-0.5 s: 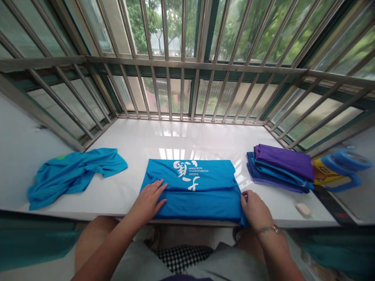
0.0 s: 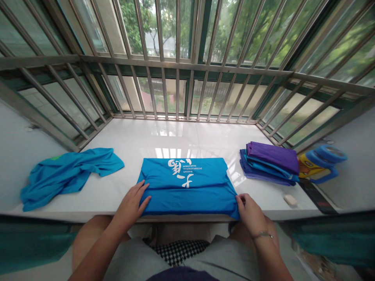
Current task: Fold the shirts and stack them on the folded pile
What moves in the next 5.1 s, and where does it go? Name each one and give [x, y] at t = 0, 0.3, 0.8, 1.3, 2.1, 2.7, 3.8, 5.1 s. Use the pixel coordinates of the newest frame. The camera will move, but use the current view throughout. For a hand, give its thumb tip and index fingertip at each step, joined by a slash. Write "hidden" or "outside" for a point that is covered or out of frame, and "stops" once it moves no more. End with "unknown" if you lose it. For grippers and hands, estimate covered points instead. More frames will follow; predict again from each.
blue T-shirt with white lettering: [187, 186] [187, 187] [187, 192] [192, 200] [192, 180] [193, 181] [182, 180] hidden
left hand: [149, 196]/[150, 185] [141, 201]/[139, 192] [142, 213]/[135, 221] [135, 209]/[138, 214] [154, 185]/[155, 178] [154, 180]/[162, 181] [143, 172]/[146, 177] [149, 173]/[149, 181]
right hand: [236, 196]/[236, 200] [241, 197]/[241, 200] [244, 214]/[246, 211] [252, 204]/[252, 202] [228, 179]/[236, 180] [225, 165]/[229, 162] [162, 178]/[163, 176] unknown

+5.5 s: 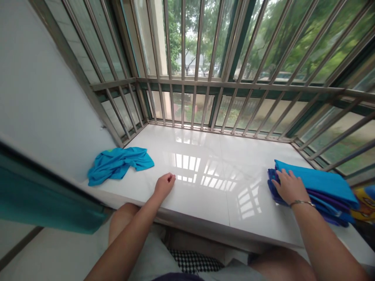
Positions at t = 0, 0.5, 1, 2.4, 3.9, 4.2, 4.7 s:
turquoise T-shirt with green logo: [117, 163] [120, 164] [196, 186] [187, 211] [197, 208] [209, 184] [210, 185]
left hand: [173, 175]/[173, 181] [143, 167]/[145, 166] [213, 234]/[217, 225] [178, 187]/[175, 181] [132, 161]/[120, 167] [165, 126]/[163, 119] [191, 191]/[191, 178]
right hand: [274, 177]/[273, 174] [237, 239]/[233, 226] [224, 228]/[214, 210] [205, 194]/[204, 194] [270, 168]/[266, 168] [246, 128]/[248, 124] [225, 206]/[224, 198]

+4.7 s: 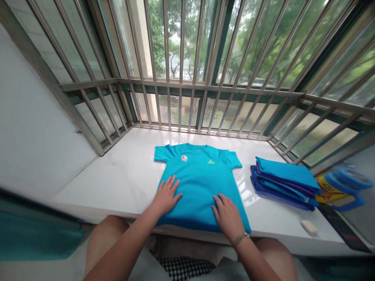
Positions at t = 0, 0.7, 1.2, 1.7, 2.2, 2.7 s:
turquoise T-shirt with green logo: [198, 186] [192, 195] [192, 193] stops
left hand: [180, 193]/[180, 180] [197, 173]/[197, 168] [200, 163]/[200, 156] [194, 158]/[197, 156] [201, 154]/[201, 149] [205, 160]/[208, 157]
right hand: [213, 205]/[212, 197] [229, 171]/[237, 171] [238, 166]/[240, 167] [211, 207]/[209, 203] [220, 180]/[221, 178] [223, 179]/[223, 181]

